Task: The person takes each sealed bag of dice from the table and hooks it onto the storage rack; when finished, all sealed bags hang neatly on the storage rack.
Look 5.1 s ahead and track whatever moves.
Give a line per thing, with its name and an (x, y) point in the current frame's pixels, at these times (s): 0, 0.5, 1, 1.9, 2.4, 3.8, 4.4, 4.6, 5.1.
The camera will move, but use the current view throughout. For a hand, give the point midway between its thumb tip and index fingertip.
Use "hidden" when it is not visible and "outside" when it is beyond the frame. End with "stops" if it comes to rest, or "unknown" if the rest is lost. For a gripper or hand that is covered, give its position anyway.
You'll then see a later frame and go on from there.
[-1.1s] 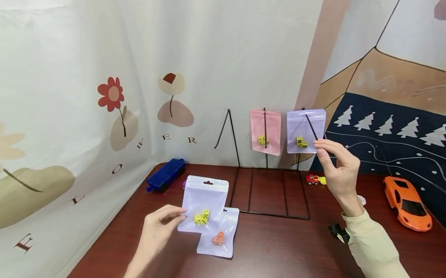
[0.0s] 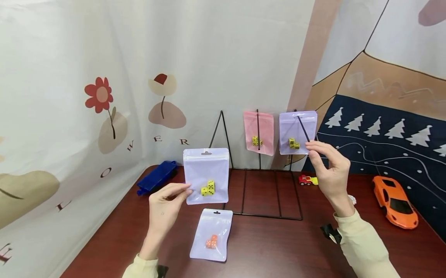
lavender bag with yellow dice: (206, 176) (208, 172) (211, 168) (212, 159) (212, 154) (219, 140) (218, 135) stops
left hand: (184, 190) (187, 184) (190, 181) (192, 170) (193, 166) (202, 150) (202, 144) stops

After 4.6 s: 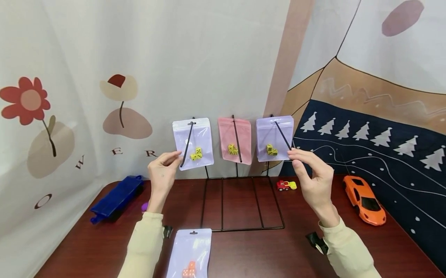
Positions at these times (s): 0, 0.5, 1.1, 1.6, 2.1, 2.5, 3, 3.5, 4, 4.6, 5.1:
lavender bag with orange dice: (190, 256) (190, 256) (190, 256) (190, 256) (190, 256) (190, 256) (190, 256) (190, 256) (192, 261) (194, 261) (196, 248)
left hand: (175, 154) (176, 154) (164, 153) (168, 168) (172, 200) (166, 225) (163, 254) (166, 270) (168, 271) (171, 267) (174, 254)

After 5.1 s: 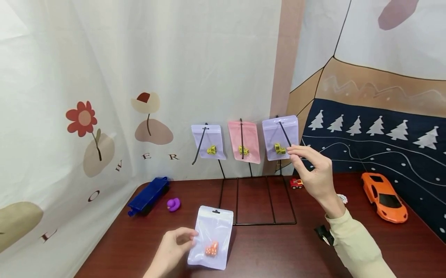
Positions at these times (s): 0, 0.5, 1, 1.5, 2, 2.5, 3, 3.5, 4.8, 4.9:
lavender bag with orange dice: (211, 238) (212, 227) (206, 210) (195, 195) (197, 188) (197, 184) (200, 178) (201, 168) (206, 154) (206, 153)
left hand: (190, 240) (190, 233) (182, 219) (173, 206) (175, 199) (175, 194) (180, 188) (183, 177) (189, 162) (188, 161)

